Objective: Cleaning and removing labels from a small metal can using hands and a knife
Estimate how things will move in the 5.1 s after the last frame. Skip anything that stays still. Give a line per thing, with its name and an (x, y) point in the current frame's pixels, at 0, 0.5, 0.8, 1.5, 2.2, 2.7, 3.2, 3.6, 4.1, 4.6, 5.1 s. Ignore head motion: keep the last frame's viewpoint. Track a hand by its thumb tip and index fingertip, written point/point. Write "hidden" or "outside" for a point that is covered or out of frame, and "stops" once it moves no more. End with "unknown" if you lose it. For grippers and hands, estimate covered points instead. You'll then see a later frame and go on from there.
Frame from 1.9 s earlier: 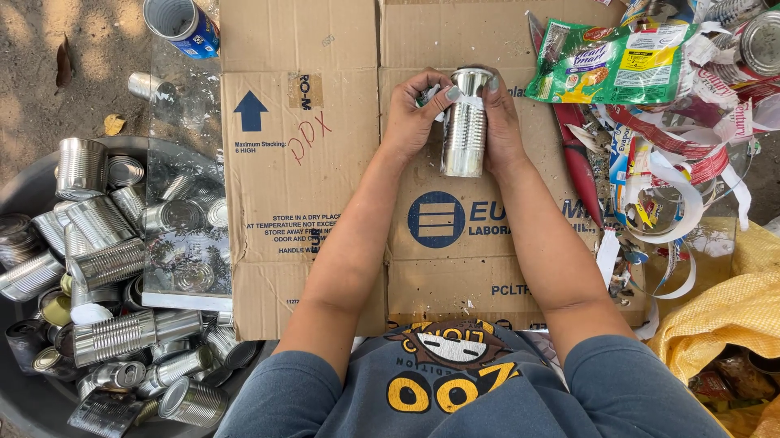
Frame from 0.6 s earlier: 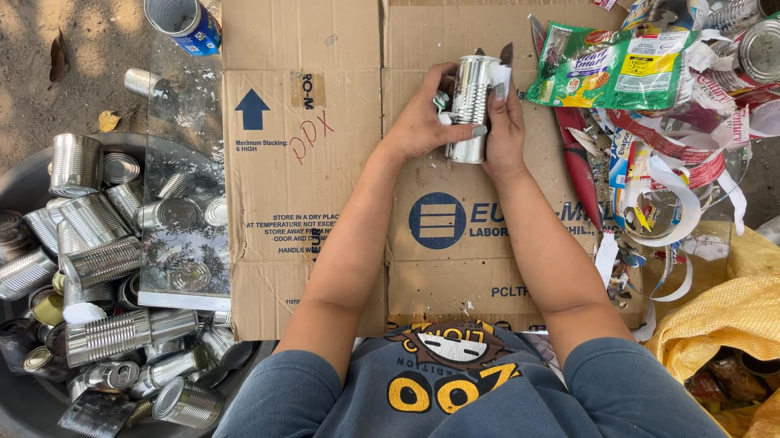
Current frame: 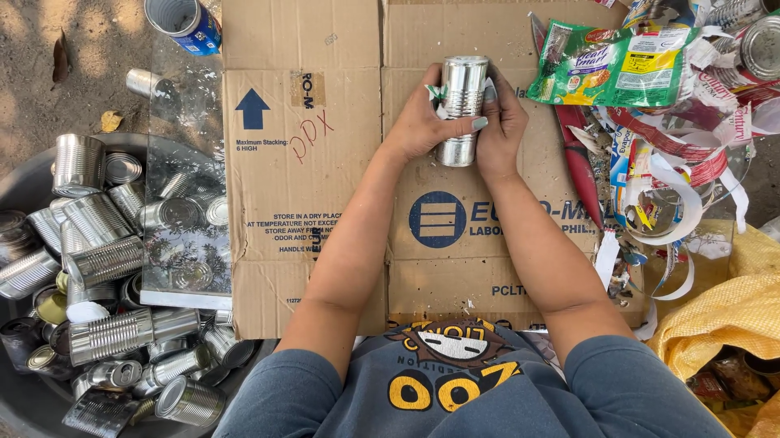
small ribbed silver can: (461, 111) (433, 93) (431, 92) (461, 117) (446, 102) (425, 87) (436, 100) (438, 113) (439, 105) (425, 107) (401, 80)
white label scrap: (490, 85) (485, 92) (493, 87) (510, 90) (517, 97) (482, 123) (454, 156) (451, 162) (493, 124) (459, 127) hidden
green and white label scrap: (434, 92) (405, 63) (398, 73) (440, 73) (434, 55) (407, 50) (429, 58) (442, 71) (433, 66) hidden hidden
left hand: (478, 129)/(461, 76) (437, 92)/(436, 67) (419, 81)/(434, 80) (464, 116)/(456, 85) (428, 85)/(446, 92) (406, 75)/(440, 65) (422, 83)/(451, 84) (428, 93)/(448, 96) (432, 93)/(450, 98) (410, 90)/(457, 80) (378, 60)/(426, 54)
right hand: (486, 100)/(489, 68) (472, 101)/(468, 82) (493, 93)/(489, 70) (500, 93)/(486, 92) (494, 96)/(493, 96) (476, 121)/(465, 113) (439, 141)/(432, 126) (435, 152)/(426, 138) (483, 118)/(473, 120) (442, 136)/(442, 104) (650, 113)/(715, 41)

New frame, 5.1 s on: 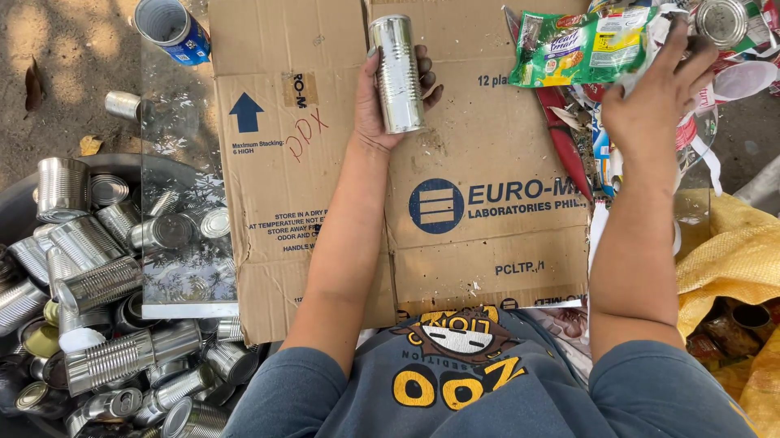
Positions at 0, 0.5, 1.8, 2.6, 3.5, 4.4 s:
small ribbed silver can: (397, 74) (413, 81) (420, 81) (412, 78) (424, 73) (447, 96)
red kitchen knife: (559, 125) (559, 125) (532, 140) (519, 141) (519, 141) (499, 135)
green food pouch: (581, 49) (581, 49) (581, 49) (580, 62) (601, 43) (600, 52)
long white paper strip: hidden (561, 98) (544, 122) stops
left hand: (375, 56)/(420, 48) (393, 56)/(423, 51) (405, 65)/(437, 52) (395, 64)/(423, 47) (404, 67)/(438, 45) (416, 100)/(449, 76)
right hand: (628, 91)/(681, 21) (589, 128)/(596, 106) (557, 150)/(556, 142) (613, 124)/(599, 93) (560, 125)/(568, 90) (513, 160)/(506, 144)

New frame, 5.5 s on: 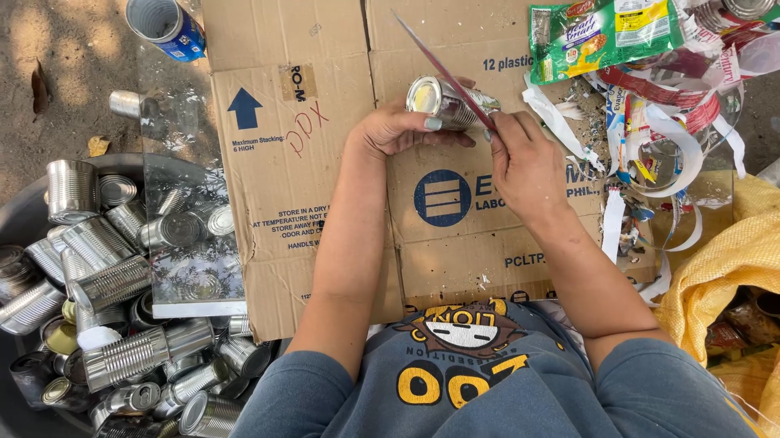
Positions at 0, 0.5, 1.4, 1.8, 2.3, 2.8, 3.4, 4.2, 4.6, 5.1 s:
small ribbed silver can: (453, 106) (460, 105) (450, 120) (445, 137) (444, 143) (443, 142) (448, 149) (444, 143) (447, 142) (441, 139)
red kitchen knife: (483, 119) (480, 122) (531, 140) (531, 147) stops
left hand: (445, 127)/(465, 82) (440, 140)/(470, 81) (427, 134)/(468, 105) (423, 141)/(452, 132) (427, 149)/(451, 143) (427, 146)/(450, 136) (428, 160)/(456, 140) (423, 153)/(447, 137) stops
right hand: (491, 131)/(489, 117) (493, 148)/(489, 127) (537, 161)/(548, 135) (450, 122)/(462, 108) (464, 109)/(467, 112) (457, 111)/(459, 116) (484, 104)/(479, 105) (452, 136)/(459, 125) (459, 136)/(466, 126) (467, 125)/(465, 127)

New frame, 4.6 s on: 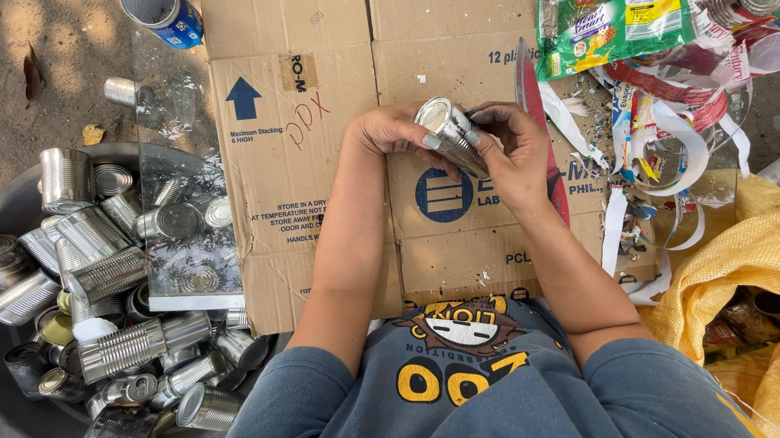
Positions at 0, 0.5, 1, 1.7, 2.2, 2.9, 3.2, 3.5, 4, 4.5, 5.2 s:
small ribbed silver can: (455, 136) (449, 133) (457, 139) (450, 132) (453, 136) (453, 137) (452, 135) (450, 133) (461, 133) (466, 108) (435, 65)
red kitchen knife: (546, 142) (546, 142) (546, 142) (546, 142) (546, 142) (546, 142) (546, 142) (546, 142) (546, 142) (539, 140) (541, 113)
left hand: (431, 145)/(458, 133) (431, 145)/(456, 128) (436, 150)/(463, 134) (433, 147)/(459, 122) (434, 154)/(471, 126) (436, 153)/(466, 128) (437, 151)/(465, 126) (433, 152)/(463, 128) (423, 156)/(484, 111) (436, 124)/(465, 82) (405, 53)/(442, 39)
right hand: (467, 130)/(475, 120) (476, 119)/(474, 121) (487, 112)/(490, 116) (474, 111)/(475, 115) (494, 102)/(488, 106) (470, 120)/(468, 116) (466, 120)/(469, 117) (470, 107)/(473, 113) (516, 109)/(531, 81) (540, 139)/(546, 107) (547, 125)/(543, 99)

